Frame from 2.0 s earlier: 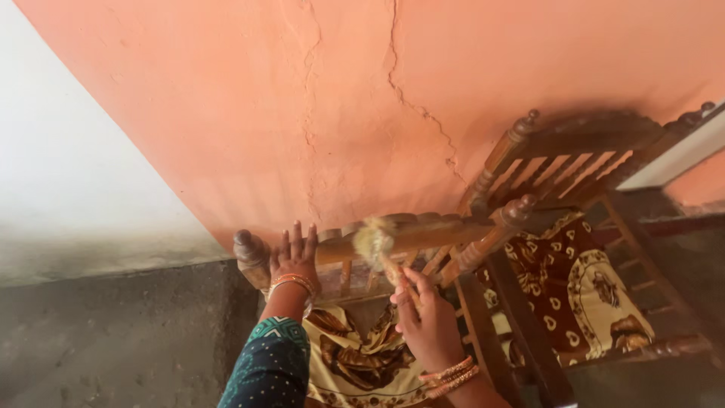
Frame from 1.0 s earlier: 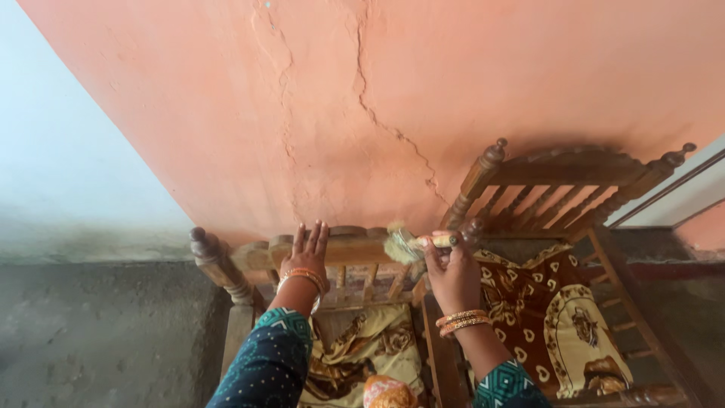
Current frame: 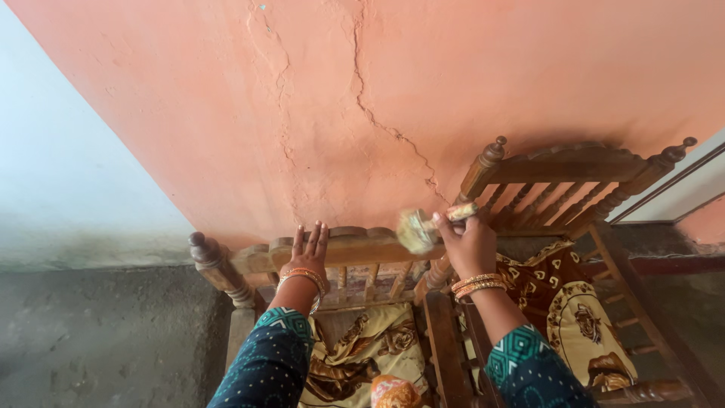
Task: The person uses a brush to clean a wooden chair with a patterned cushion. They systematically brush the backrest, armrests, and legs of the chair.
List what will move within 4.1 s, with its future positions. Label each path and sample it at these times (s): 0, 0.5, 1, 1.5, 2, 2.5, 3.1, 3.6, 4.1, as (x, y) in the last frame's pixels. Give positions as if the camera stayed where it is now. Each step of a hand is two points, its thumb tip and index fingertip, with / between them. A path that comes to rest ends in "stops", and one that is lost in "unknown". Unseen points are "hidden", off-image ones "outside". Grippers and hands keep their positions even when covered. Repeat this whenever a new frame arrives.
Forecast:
wooden-handled paintbrush: (433, 223) (394, 226) (457, 224) (447, 236) (459, 246) (492, 264) (514, 243) (503, 241) (418, 254)
left hand: (308, 275)/(324, 226) (310, 275)/(326, 224) (310, 275)/(323, 226) (317, 276)/(323, 226) (390, 276)/(385, 228) (390, 273)/(386, 231) (441, 290)/(435, 248) (443, 300)/(435, 257) (392, 306)/(378, 258)
right hand: (438, 218)/(447, 222) (388, 223)/(393, 223) (457, 220)/(467, 223) (451, 235)/(457, 235) (457, 244)/(469, 245) (493, 267)/(501, 265) (515, 261)/(526, 256) (524, 244)/(523, 246) (426, 251)/(434, 254)

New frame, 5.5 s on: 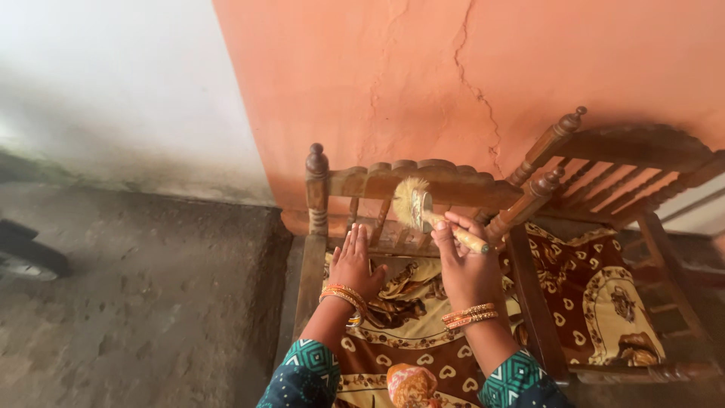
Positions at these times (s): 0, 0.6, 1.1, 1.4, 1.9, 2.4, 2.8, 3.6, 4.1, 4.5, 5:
wooden-handled paintbrush: (435, 219) (499, 359) outside outside outside (271, 339) (282, 196) (268, 142) (291, 122) (323, 155) (328, 143)
left hand: (383, 268)/(359, 225) (408, 395)/(371, 339) outside/(326, 378) outside/(241, 404) outside outside/(112, 343) (189, 260)/(178, 204) (229, 171)/(250, 133) (245, 161)/(273, 128) (277, 155)/(305, 127) (298, 163)/(326, 141)
right hand: (443, 226)/(447, 219) (515, 376)/(514, 351) outside outside outside (277, 356)/(297, 340) (285, 201)/(299, 194) (264, 146)/(279, 143) (288, 124)/(303, 127) (319, 151)/(332, 157) (323, 144)/(334, 149)

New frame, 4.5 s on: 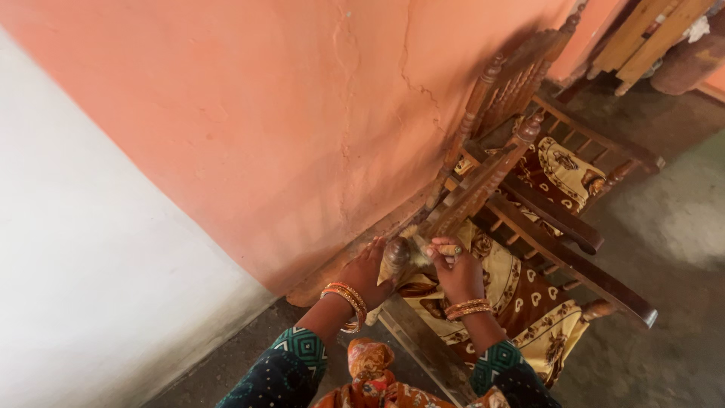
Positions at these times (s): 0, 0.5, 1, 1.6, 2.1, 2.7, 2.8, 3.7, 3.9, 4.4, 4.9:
wooden-handled paintbrush: (431, 248) (434, 237) (416, 225) (404, 213) (397, 215) (397, 238) (399, 252) (421, 219) (432, 229) (403, 230) (413, 229)
left hand: (392, 282)/(380, 236) (403, 270)/(396, 231) (385, 260)/(400, 233) (389, 265)/(400, 242) (393, 268)/(407, 253) (399, 285)/(410, 268) (404, 296)/(413, 280) (380, 297)/(398, 267) (363, 269)/(383, 240) (354, 274)/(378, 250) (350, 259)/(373, 234)
right hand: (428, 249)/(434, 243) (437, 242)/(440, 237) (412, 238)/(421, 234) (383, 235)/(391, 218) (383, 247)/(382, 231) (387, 269)/(387, 256) (389, 284)/(389, 274) (425, 225)/(432, 223) (420, 223)/(434, 229) (401, 228)/(411, 233) (409, 222)/(425, 226)

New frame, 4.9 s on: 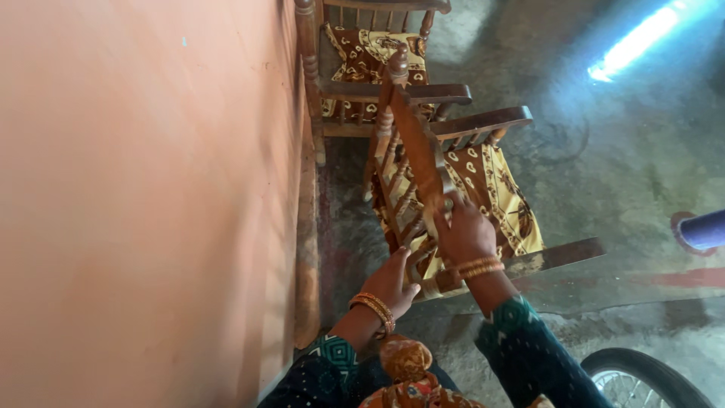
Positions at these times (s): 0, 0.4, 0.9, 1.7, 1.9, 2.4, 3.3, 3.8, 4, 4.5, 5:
wooden-handled paintbrush: (442, 213) (437, 235) (427, 189) (425, 193) (408, 136) (431, 191) (420, 189) (428, 188) (406, 122) (420, 154) (422, 165)
left hand: (418, 286)/(407, 246) (401, 274)/(387, 241) (403, 247)/(387, 223) (402, 220)/(387, 198) (397, 205)/(386, 185) (405, 194)/(396, 175) (400, 200)/(391, 183) (402, 200)/(394, 185) (409, 203)/(401, 188) (411, 197)/(407, 186) (407, 190)/(400, 177)
right hand: (435, 211)/(446, 201) (433, 226)/(444, 221) (417, 175)/(428, 171) (410, 168)/(418, 159) (398, 129)/(409, 123) (417, 161)/(429, 157) (408, 159)/(414, 150) (413, 164)/(422, 158) (403, 116)/(414, 114) (415, 135)/(430, 139) (411, 146)/(423, 139)

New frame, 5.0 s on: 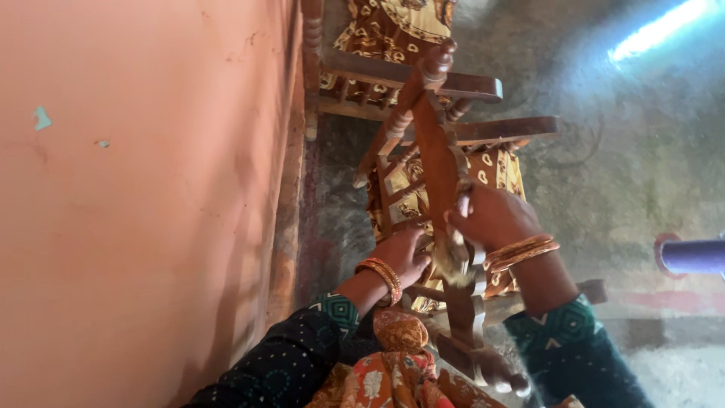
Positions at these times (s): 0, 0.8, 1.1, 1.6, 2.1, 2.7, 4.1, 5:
wooden-handled paintbrush: (458, 240) (402, 195) (388, 183) (408, 137) (375, 131) (387, 133) (404, 193) (415, 174)
left hand: (429, 259)/(420, 232) (420, 219)/(420, 204) (422, 203)/(417, 205) (403, 198)/(398, 173) (381, 173)/(370, 149) (373, 154)/(365, 143) (378, 181)/(373, 162) (392, 225)/(391, 205)
right hand: (448, 214)/(464, 200) (416, 209)/(400, 186) (399, 197)/(385, 175) (414, 163)/(391, 130) (396, 140)/(387, 125) (406, 151)/(401, 139) (411, 190)/(407, 177) (419, 181)/(421, 165)

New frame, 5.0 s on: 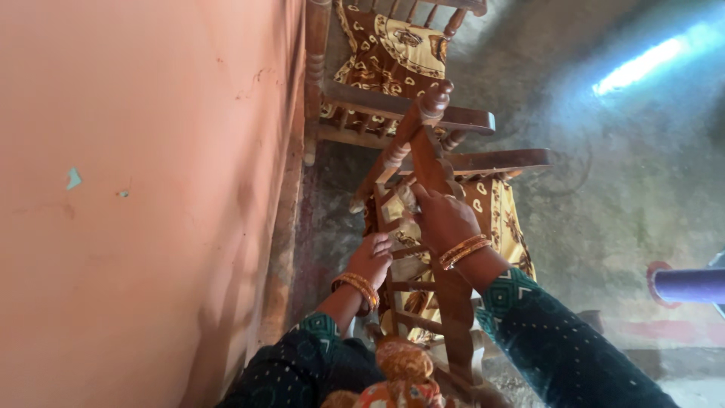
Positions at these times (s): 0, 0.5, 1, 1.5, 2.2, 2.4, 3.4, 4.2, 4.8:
wooden-handled paintbrush: (412, 206) (442, 314) (458, 258) (481, 183) (451, 132) (456, 131) (436, 96) (476, 67) (441, 103)
left hand: (389, 255)/(388, 234) (387, 258)/(386, 240) (402, 252)/(402, 229) (413, 222)/(413, 197) (413, 154)/(410, 132) (397, 147)/(392, 126) (399, 135)/(394, 113) (401, 135)/(396, 112) (404, 133)/(401, 107)
right hand: (417, 214)/(418, 198) (427, 294)/(429, 272) (465, 244)/(473, 232) (477, 189)/(489, 181) (451, 133)/(462, 125) (457, 131)/(466, 121) (435, 94)/(448, 86) (467, 70)/(480, 62) (444, 104)/(451, 96)

